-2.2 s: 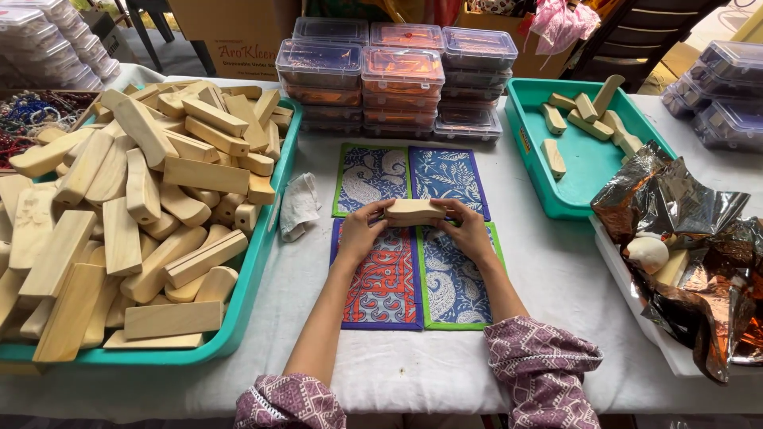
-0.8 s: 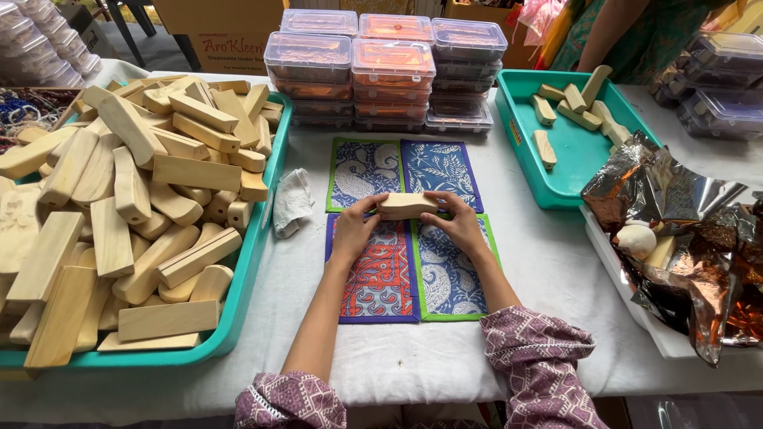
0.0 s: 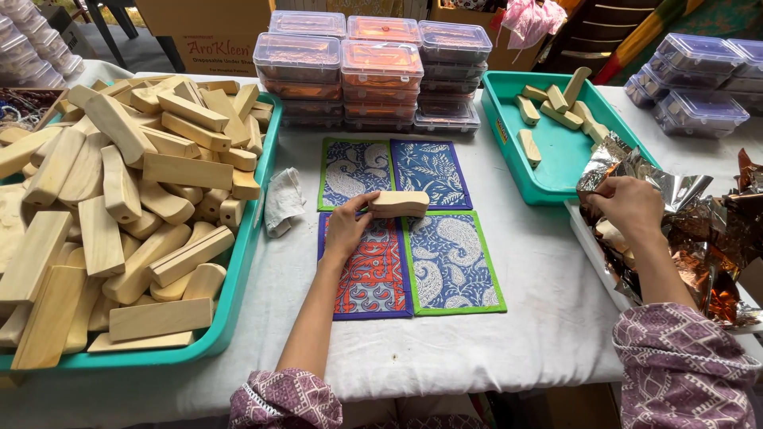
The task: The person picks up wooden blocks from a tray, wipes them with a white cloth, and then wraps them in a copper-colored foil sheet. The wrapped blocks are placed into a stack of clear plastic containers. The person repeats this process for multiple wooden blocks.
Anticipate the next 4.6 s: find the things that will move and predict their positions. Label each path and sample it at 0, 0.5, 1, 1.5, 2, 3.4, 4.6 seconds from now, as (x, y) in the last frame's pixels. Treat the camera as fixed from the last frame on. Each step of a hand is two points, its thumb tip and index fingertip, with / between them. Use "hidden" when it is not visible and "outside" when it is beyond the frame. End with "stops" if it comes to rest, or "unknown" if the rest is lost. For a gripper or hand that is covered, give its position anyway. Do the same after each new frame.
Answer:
stacked pair of wooden blocks: (399, 204) (400, 203) (398, 202) (384, 208) (397, 203) (449, 165) (405, 220)
copper foil sheet: (614, 169) (640, 179) (582, 122) (417, 172) (366, 155) (395, 194) (397, 186)
left hand: (373, 214)/(378, 191) (373, 213)/(377, 189) (386, 201)/(365, 174) (371, 192)/(355, 177) (342, 193)/(340, 177) (391, 245)/(386, 227) (383, 234)/(385, 202)
right hand: (588, 200)/(599, 197) (641, 179)/(644, 182) (503, 151)/(507, 142) (376, 224)/(382, 205) (407, 213)/(424, 175) (457, 184)/(470, 170) (419, 222)/(417, 207)

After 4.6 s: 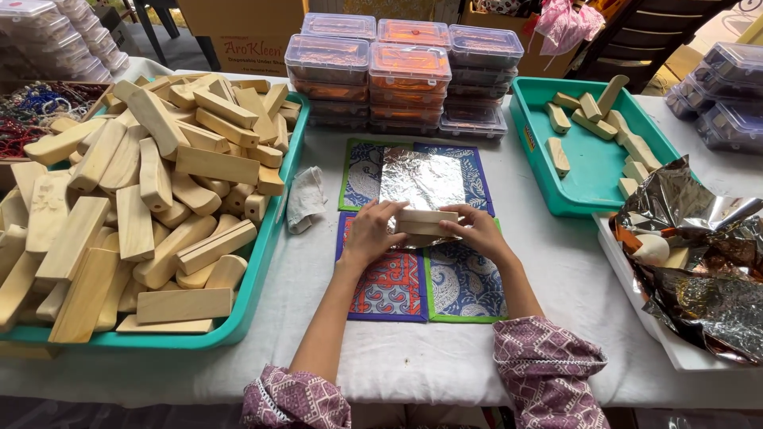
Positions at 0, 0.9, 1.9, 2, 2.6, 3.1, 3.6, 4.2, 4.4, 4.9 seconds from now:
copper foil sheet: (422, 188) (421, 194) (421, 186) (421, 186) (420, 188) (422, 188) (419, 194) (416, 202) stops
left hand: (405, 236)/(408, 203) (404, 235)/(402, 204) (424, 259)/(416, 247) (424, 253)/(416, 247) (427, 248)/(424, 238) (422, 245)/(416, 208) (409, 229)/(407, 212) (411, 223)/(399, 222) (409, 217)/(398, 218) (426, 239)/(425, 225)
right hand: (441, 225)/(440, 211) (439, 240)/(440, 210) (441, 240)/(441, 210) (440, 240)/(441, 211) (440, 236)/(442, 208) (441, 239)/(440, 210) (444, 223)/(443, 211) (445, 218)/(444, 219) (445, 219)/(444, 219) (450, 211)/(449, 222)

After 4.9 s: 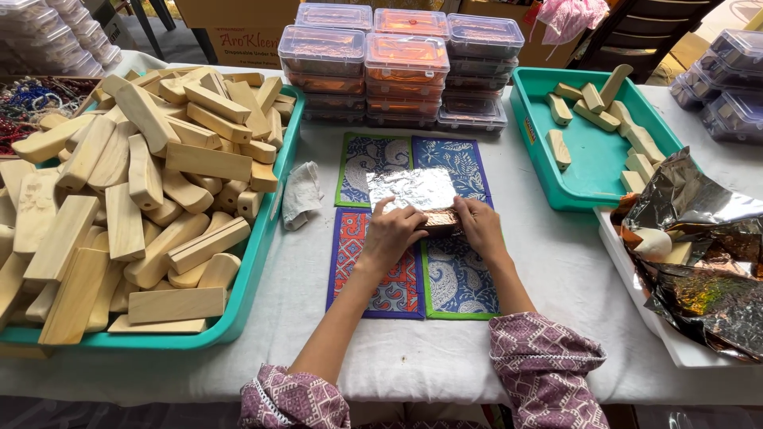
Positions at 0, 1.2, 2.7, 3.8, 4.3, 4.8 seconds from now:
copper foil sheet: (415, 195) (418, 207) (421, 208) (423, 211) (424, 221) (421, 221)
left hand: (425, 234)/(424, 220) (416, 243)/(416, 211) (401, 212)/(387, 176) (402, 210)/(402, 191) (414, 242)/(412, 204) (405, 229)/(408, 214)
right hand: (450, 206)/(448, 217) (437, 240)/(434, 209) (437, 221)/(443, 198) (444, 217)/(444, 203) (444, 216)/(436, 198) (439, 228)/(434, 211)

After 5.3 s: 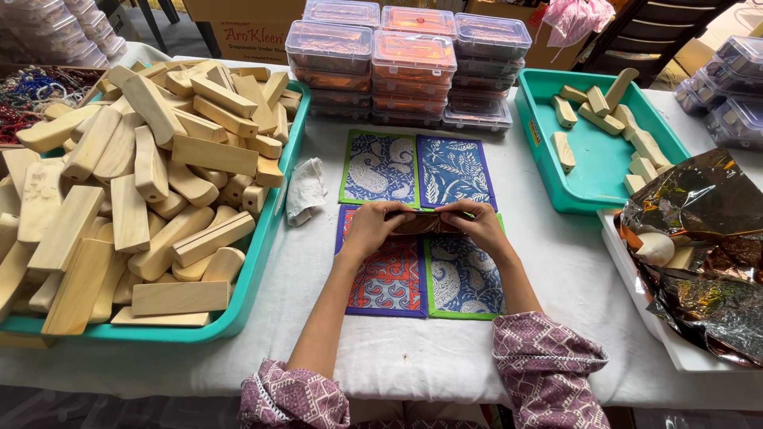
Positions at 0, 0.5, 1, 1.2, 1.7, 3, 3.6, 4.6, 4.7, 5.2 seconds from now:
copper foil sheet: (423, 222) (422, 214) (433, 219) (432, 218) (440, 219) (428, 231) (431, 232) stops
left hand: (412, 219)/(410, 210) (391, 210)/(372, 174) (419, 229)/(418, 211) (418, 226)/(414, 212) (420, 226)/(416, 214) (415, 220)/(408, 220) (429, 253)/(419, 191) (426, 248)/(413, 210) stops
right hand: (444, 219)/(438, 211) (450, 214)/(444, 205) (448, 214)/(441, 206) (447, 214)/(446, 208) (462, 203)/(479, 181) (445, 219)/(445, 218) (444, 219)/(444, 218) (462, 203)/(473, 184) (463, 209)/(476, 182) (458, 197)/(466, 197)

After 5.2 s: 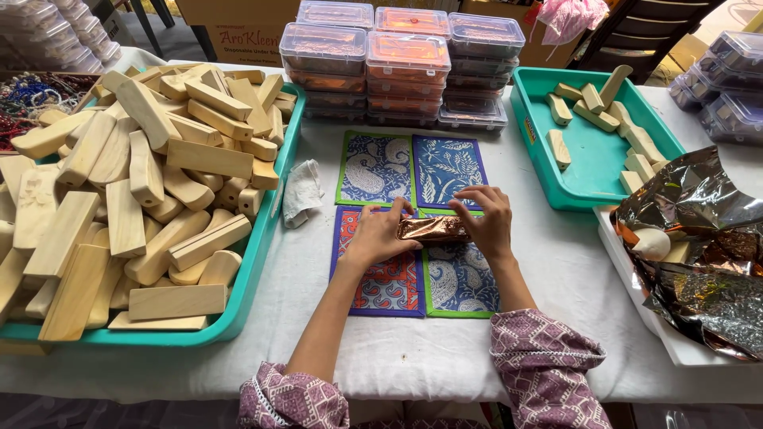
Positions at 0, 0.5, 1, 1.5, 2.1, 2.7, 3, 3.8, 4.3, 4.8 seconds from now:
copper foil sheet: (433, 229) (423, 227) (419, 223) (402, 203) (368, 130) (364, 129) (381, 133) stops
small wooden block: (559, 148) (559, 148) (559, 148) (559, 148) (559, 148) (559, 148) (559, 148) (559, 146) (467, 142) (406, 191)
left hand: (421, 248)/(409, 211) (419, 245)/(409, 207) (420, 241)/(407, 202) (407, 221)/(384, 177) (402, 197)/(374, 175) (402, 198)/(377, 173) (398, 197)/(379, 177) (394, 200)/(381, 180) (399, 198)/(381, 175) (407, 207)/(400, 187)
right hand: (454, 197)/(462, 197) (428, 245)/(416, 190) (426, 241)/(412, 189) (410, 216)/(392, 174) (385, 142)/(380, 114) (376, 143)/(372, 104) (424, 162)/(426, 131) (555, 163)/(555, 157) (460, 189)/(471, 151) (534, 135)/(552, 100)

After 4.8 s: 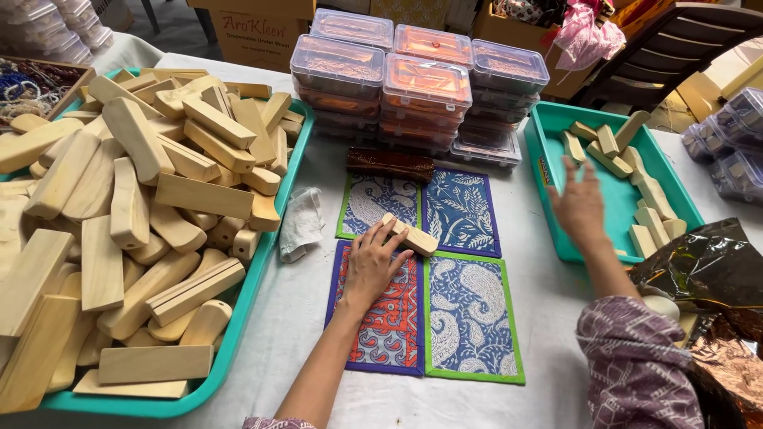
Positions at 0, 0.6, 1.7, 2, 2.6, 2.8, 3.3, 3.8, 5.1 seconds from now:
small wooden block: (410, 235) (411, 241) (412, 254) (415, 271) (412, 272) (412, 272) (412, 272) hidden hidden
small wooden block: (652, 226) (643, 223) (601, 215) (601, 216) (590, 165) (504, 199) (426, 292) stops
white wiping cloth: (300, 224) (300, 224) (300, 224) (300, 224) (300, 224) (303, 211) (370, 219) (431, 280) (426, 283)
left hand: (410, 254)/(404, 231) (410, 260)/(406, 236) (417, 268)/(403, 246) (419, 261)/(409, 250) (369, 236)/(360, 217) (331, 231)/(323, 222) (391, 239)/(388, 215) (424, 269)/(427, 231) (404, 245)/(376, 213)
right hand: (546, 189)/(569, 156) (639, 230)/(667, 223) (613, 211)/(626, 210) (603, 219)/(617, 217) (590, 162)/(610, 153) (511, 180)/(526, 153) (449, 240)/(452, 221) (452, 272)/(468, 226) (455, 254)/(467, 239)

